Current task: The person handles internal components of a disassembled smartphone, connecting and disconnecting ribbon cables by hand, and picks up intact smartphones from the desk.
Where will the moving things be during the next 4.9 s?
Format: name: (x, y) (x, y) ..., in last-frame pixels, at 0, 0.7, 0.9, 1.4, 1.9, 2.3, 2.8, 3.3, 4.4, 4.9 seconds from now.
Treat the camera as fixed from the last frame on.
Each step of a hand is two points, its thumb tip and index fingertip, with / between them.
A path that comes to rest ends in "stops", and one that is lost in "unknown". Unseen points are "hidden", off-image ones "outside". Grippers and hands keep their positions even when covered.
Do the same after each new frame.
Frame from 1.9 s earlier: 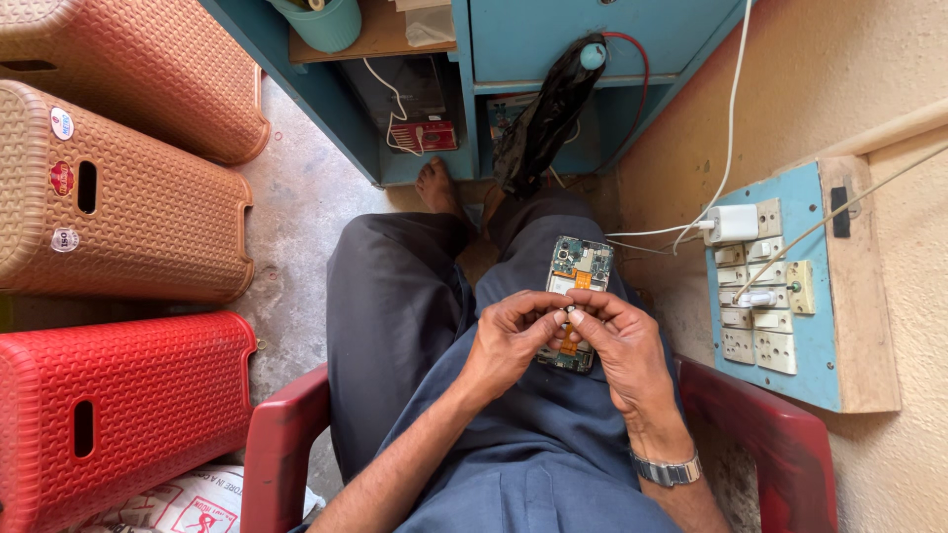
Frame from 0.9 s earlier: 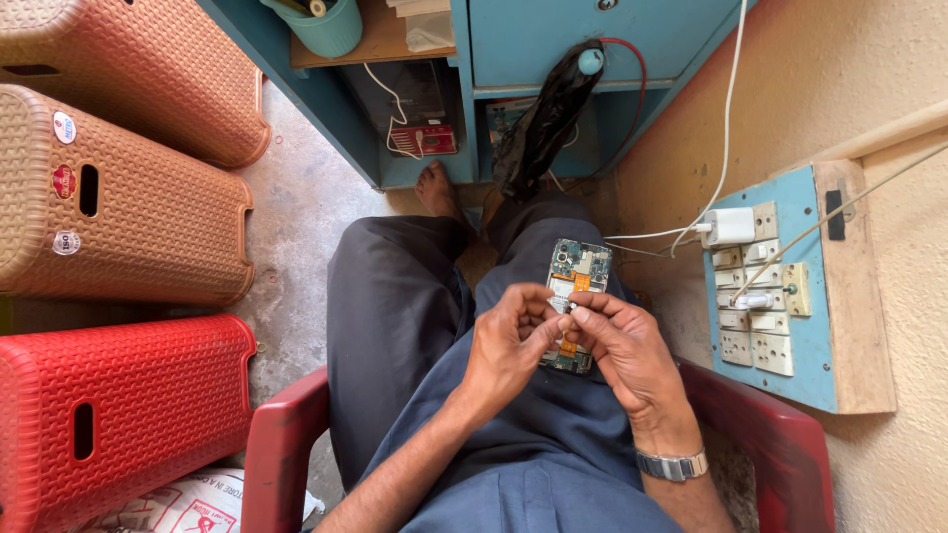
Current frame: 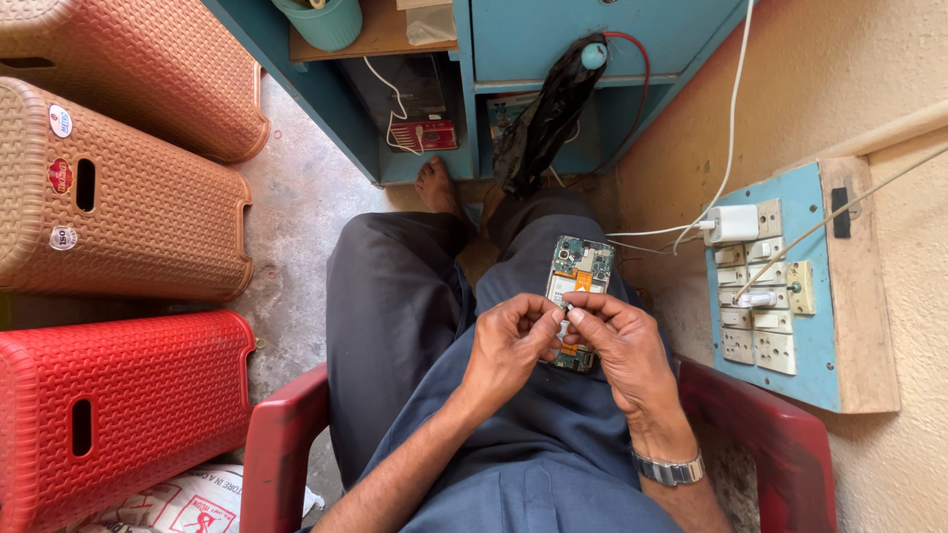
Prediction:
tiny phone component: (567, 308) (565, 311) (567, 309) (560, 301) (563, 307) (570, 324) (575, 326) (614, 298) (588, 236) (590, 262)
left hand: (558, 311)/(559, 318) (559, 318)/(556, 318) (560, 317)/(560, 316) (551, 306)/(559, 307) (554, 309)/(563, 308) (563, 324)/(567, 322) (561, 322)/(571, 326) (544, 251)/(553, 246) (569, 219)/(572, 225) (584, 266)/(590, 266)
right hand: (576, 315)/(567, 302) (572, 317)/(564, 309) (574, 315)/(566, 305) (565, 313)/(566, 294) (570, 316)/(567, 300) (575, 335)/(568, 314) (595, 326)/(583, 322) (629, 296)/(617, 296) (599, 248)/(594, 240) (597, 267)/(594, 261)

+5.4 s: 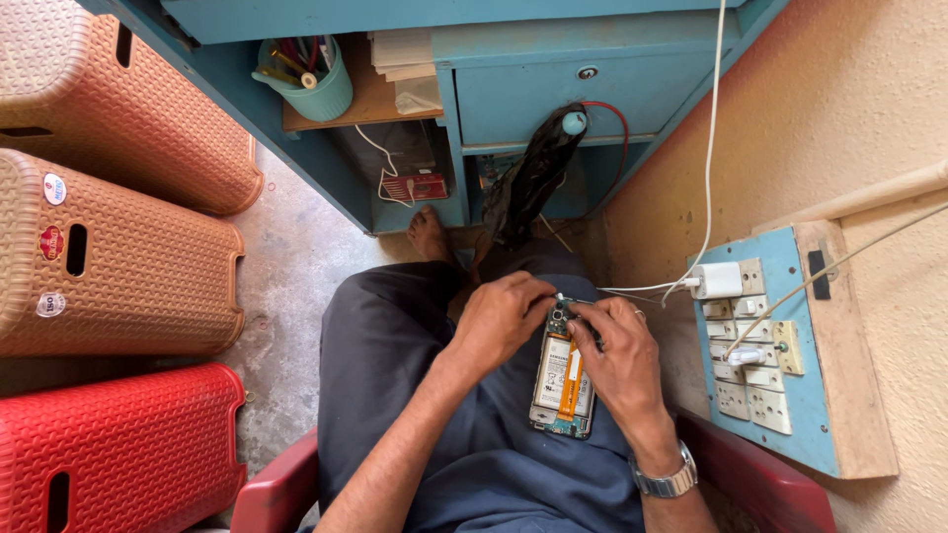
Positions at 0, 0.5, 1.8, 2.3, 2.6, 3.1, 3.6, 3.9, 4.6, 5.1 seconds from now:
left hand: (551, 301)/(550, 292) (552, 306)/(551, 299) (569, 311)/(566, 307) (565, 313)/(566, 308) (555, 302)/(555, 280) (537, 307)/(535, 292) (567, 361)/(564, 347) (575, 360)/(571, 341) (559, 336)/(553, 324) (559, 323)/(559, 318)
right hand: (571, 325)/(576, 307) (565, 326)/(570, 313) (589, 321)/(599, 307) (578, 313)/(588, 315) (576, 313)/(587, 316) (631, 295)/(634, 290) (590, 343)/(581, 309) (612, 333)/(582, 302) (642, 327)/(654, 301) (587, 325)/(597, 301)

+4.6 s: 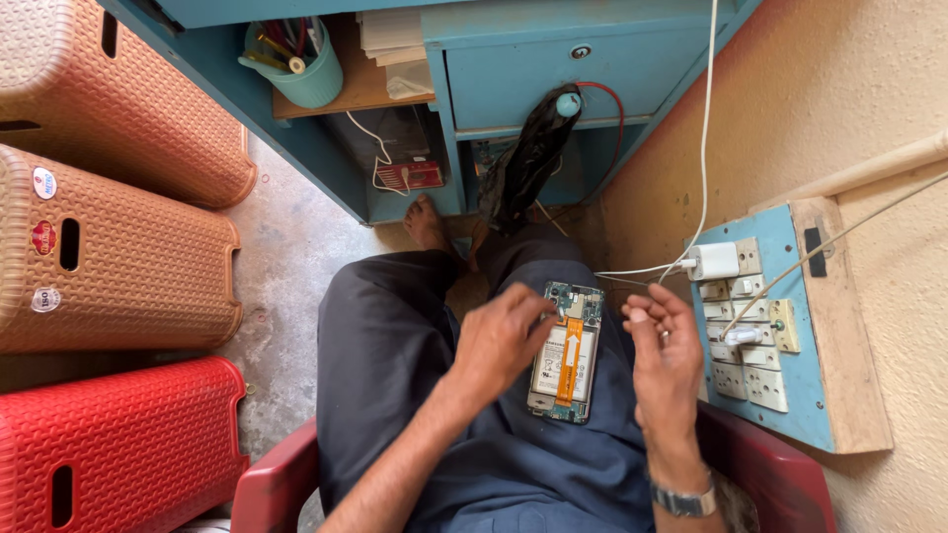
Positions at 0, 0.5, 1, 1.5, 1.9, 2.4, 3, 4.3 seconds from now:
left hand: (554, 321)/(549, 310) (555, 309)/(555, 304) (544, 310)/(553, 304) (545, 312)/(552, 306) (554, 311)/(555, 301) (557, 331)/(555, 313) (549, 313)/(550, 321) (490, 267)/(497, 259)
right hand: (637, 312)/(650, 286) (584, 311)/(594, 287) (574, 306)/(588, 287) (576, 308)/(586, 287) (575, 306)/(589, 292) (594, 304)/(585, 287) (591, 319)/(578, 308) (590, 300)/(576, 304)

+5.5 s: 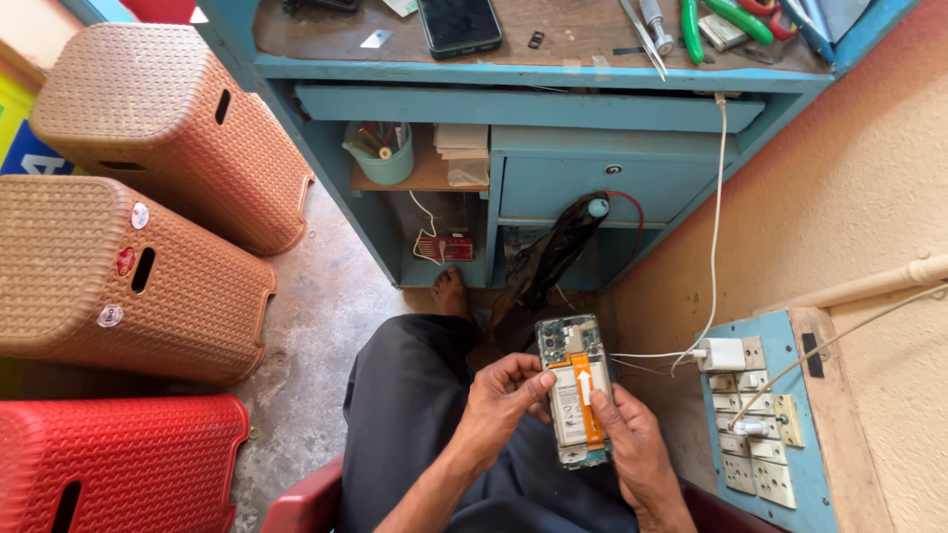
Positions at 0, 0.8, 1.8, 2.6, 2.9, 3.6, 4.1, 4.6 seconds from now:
disassembled smartphone with orange ribbon cable: (576, 391) (619, 171) (594, 33) (594, 33) (594, 33) (594, 33) (594, 33) hidden
intact smartphone with dark green back: (458, 18) (458, 18) (458, 18) outside outside (495, 341) (493, 351) (439, 344)
left hand: (551, 374)/(556, 371) (352, 443)/(352, 430) (370, 456)/(365, 450) (369, 460)/(365, 453) (371, 435)/(367, 424) (448, 297)/(492, 302) (439, 308)/(483, 313) (389, 325)/(444, 311)
right hand: (601, 395)/(577, 386) (649, 194)/(630, 187) (611, 102)/(641, 86) (433, 1)/outside (502, 3)/(520, 39) (560, 385)/(543, 372) (547, 392)/(530, 383) (500, 417)/(486, 384)

